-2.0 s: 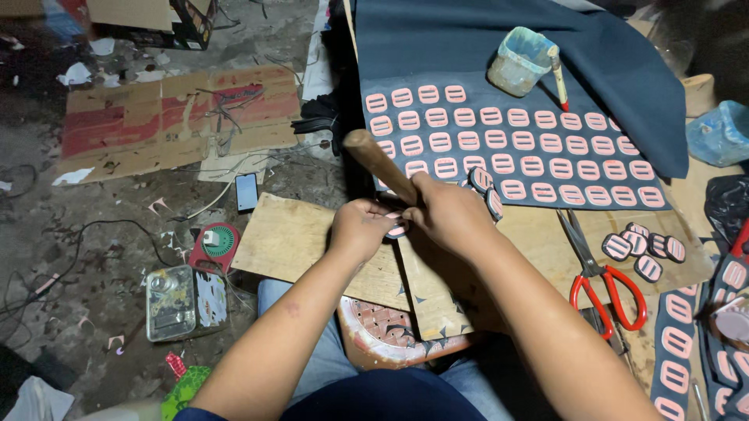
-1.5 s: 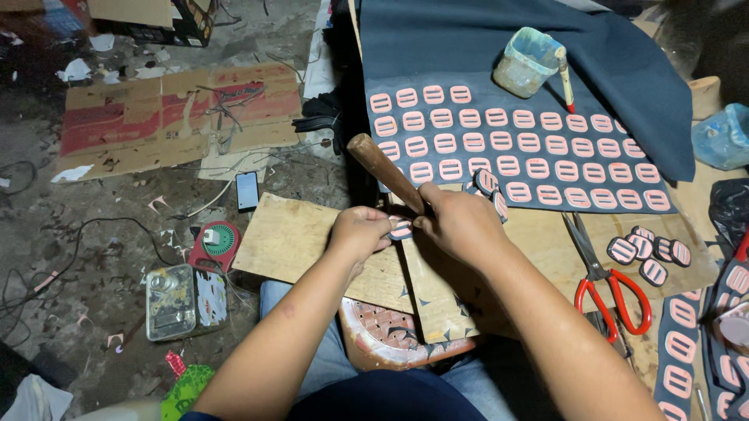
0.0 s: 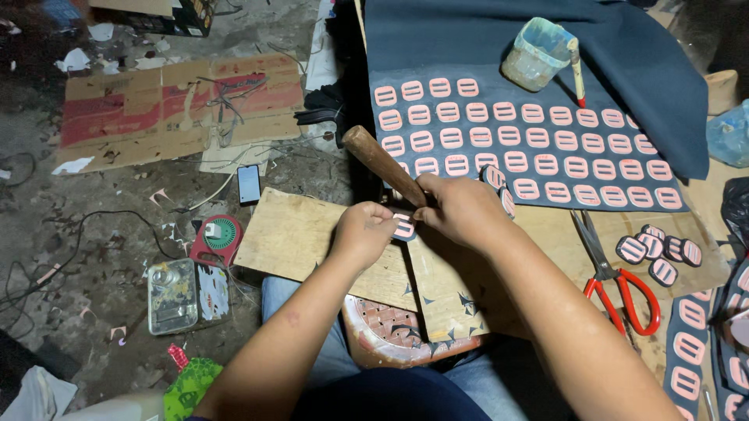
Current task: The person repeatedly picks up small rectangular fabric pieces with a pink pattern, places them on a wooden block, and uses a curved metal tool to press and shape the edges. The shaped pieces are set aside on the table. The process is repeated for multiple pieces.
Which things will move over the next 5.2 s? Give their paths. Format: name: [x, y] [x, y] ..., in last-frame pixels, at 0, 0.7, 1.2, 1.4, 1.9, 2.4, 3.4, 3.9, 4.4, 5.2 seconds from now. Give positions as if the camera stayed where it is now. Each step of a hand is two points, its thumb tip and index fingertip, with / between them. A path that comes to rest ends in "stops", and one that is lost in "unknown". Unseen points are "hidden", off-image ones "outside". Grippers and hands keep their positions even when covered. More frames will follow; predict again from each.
wooden-handled hammer with curved metal head: [401, 182] [410, 186] [410, 186] [410, 183] [418, 181] [438, 184] [406, 179] [415, 182] [410, 182] [417, 179]
right hand: [422, 216]/[423, 193] [422, 223]/[426, 201] [424, 224]/[429, 201] [420, 224]/[428, 201] [424, 222]/[432, 201] [430, 228]/[439, 208] [420, 214]/[425, 195] [427, 216]/[432, 197] stops

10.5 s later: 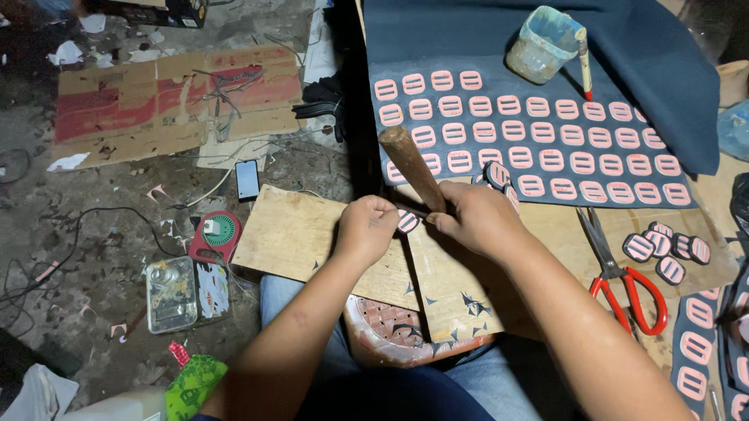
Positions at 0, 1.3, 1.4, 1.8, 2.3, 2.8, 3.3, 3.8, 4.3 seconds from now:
wooden-handled hammer with curved metal head: [424, 182] [412, 176] [412, 176] [417, 178] [425, 183] [424, 178] [439, 172] [427, 180] [507, 292]
small pink and dark fabric buckle piece: [405, 221] [406, 221] [407, 221] [408, 222] [407, 222] [408, 223] [407, 222] [410, 225] [372, 264]
left hand: [395, 214]/[394, 217] [403, 219]/[399, 217] [403, 218]/[398, 216] [403, 218]/[397, 217] [406, 219]/[401, 215] [400, 217]/[400, 214] [402, 225]/[397, 213] [402, 221]/[399, 217] [371, 267]/[370, 260]
right hand: [433, 222]/[436, 203] [428, 216]/[433, 197] [428, 216]/[434, 196] [434, 221]/[433, 199] [434, 226]/[439, 210] [428, 221]/[432, 201] [430, 219]/[435, 198] [445, 231]/[445, 210] [490, 288]/[484, 251]

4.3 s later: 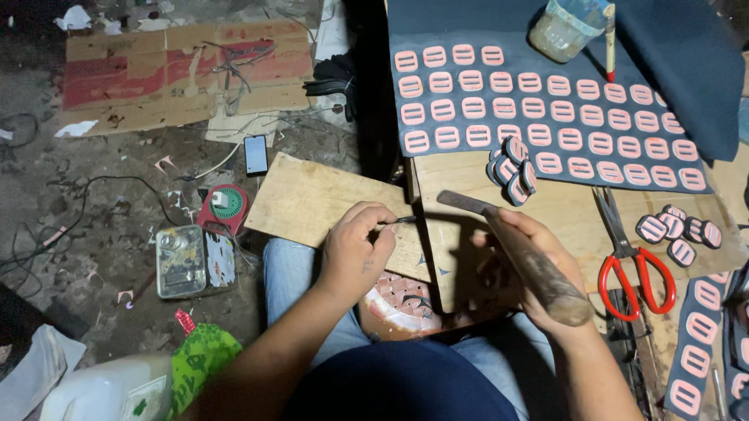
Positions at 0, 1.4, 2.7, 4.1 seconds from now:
wooden-handled hammer with curved metal head: [524, 256] [397, 274] [410, 268] [397, 277]
small pink and dark fabric buckle piece: [391, 225] [370, 265] [361, 262] [361, 262]
left hand: [389, 228]/[389, 221] [368, 267]/[354, 265] [361, 268]/[355, 263] [356, 267]/[356, 266]
right hand: [508, 251]/[502, 217] [390, 291]/[391, 250] [393, 282]/[392, 253] [396, 278]/[394, 251]

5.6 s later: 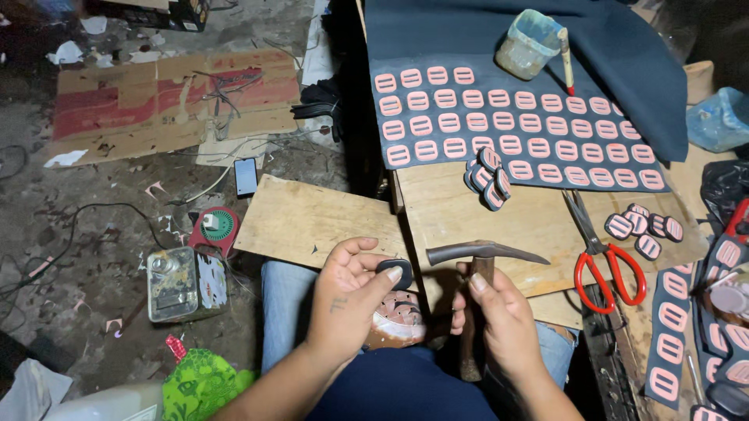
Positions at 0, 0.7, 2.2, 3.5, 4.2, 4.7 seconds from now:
wooden-handled hammer with curved metal head: [479, 292] [511, 287] [515, 280] stops
small pink and dark fabric buckle piece: [394, 274] [408, 251] [635, 224] [629, 212] stops
small pink and dark fabric buckle piece: hidden hidden hidden [438, 261] [433, 282] [427, 278]
left hand: [393, 272]/[377, 242] [408, 254]/[397, 229] [446, 273]/[441, 248] [439, 264]/[435, 239] [430, 290]/[436, 258] [428, 286]/[432, 251]
right hand: [477, 279]/[462, 274] [513, 275]/[494, 269] [621, 225]/[634, 215] [461, 273]/[464, 261] [461, 285]/[465, 284] [455, 291]/[455, 282]

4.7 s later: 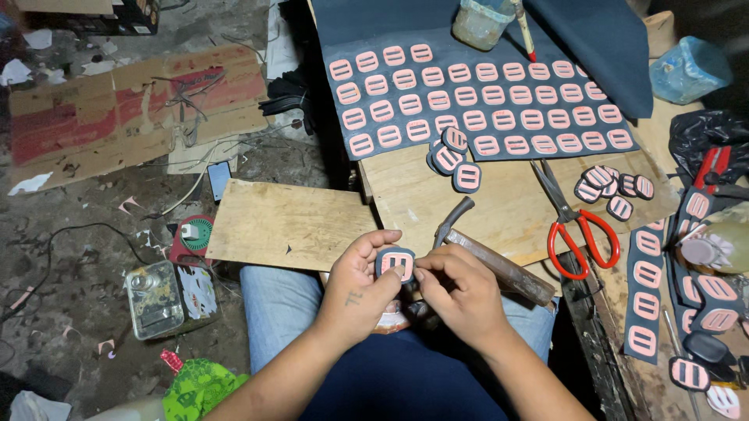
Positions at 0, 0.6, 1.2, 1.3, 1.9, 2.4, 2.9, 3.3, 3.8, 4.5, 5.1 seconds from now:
wooden-handled hammer with curved metal head: [483, 256] [483, 256] [475, 251] [475, 250] [465, 238] [368, 127] [375, 141] [372, 136] [375, 141] [380, 137] [374, 136]
small pink and dark fabric buckle piece: [396, 265] [404, 277] [371, 228] [365, 213] [372, 190] stops
left hand: [398, 274]/[400, 237] [409, 284]/[411, 249] [373, 228]/[372, 219] [366, 213]/[359, 196] [370, 190]/[371, 181] stops
right hand: [424, 276]/[423, 266] [429, 281]/[436, 279] [468, 283]/[479, 243] [490, 286]/[497, 245] [453, 253]/[457, 223] [385, 165]/[403, 143] [386, 180]/[401, 160] [385, 178]/[396, 154] [387, 180]/[394, 155] [386, 174]/[394, 149] [387, 172]/[393, 146]

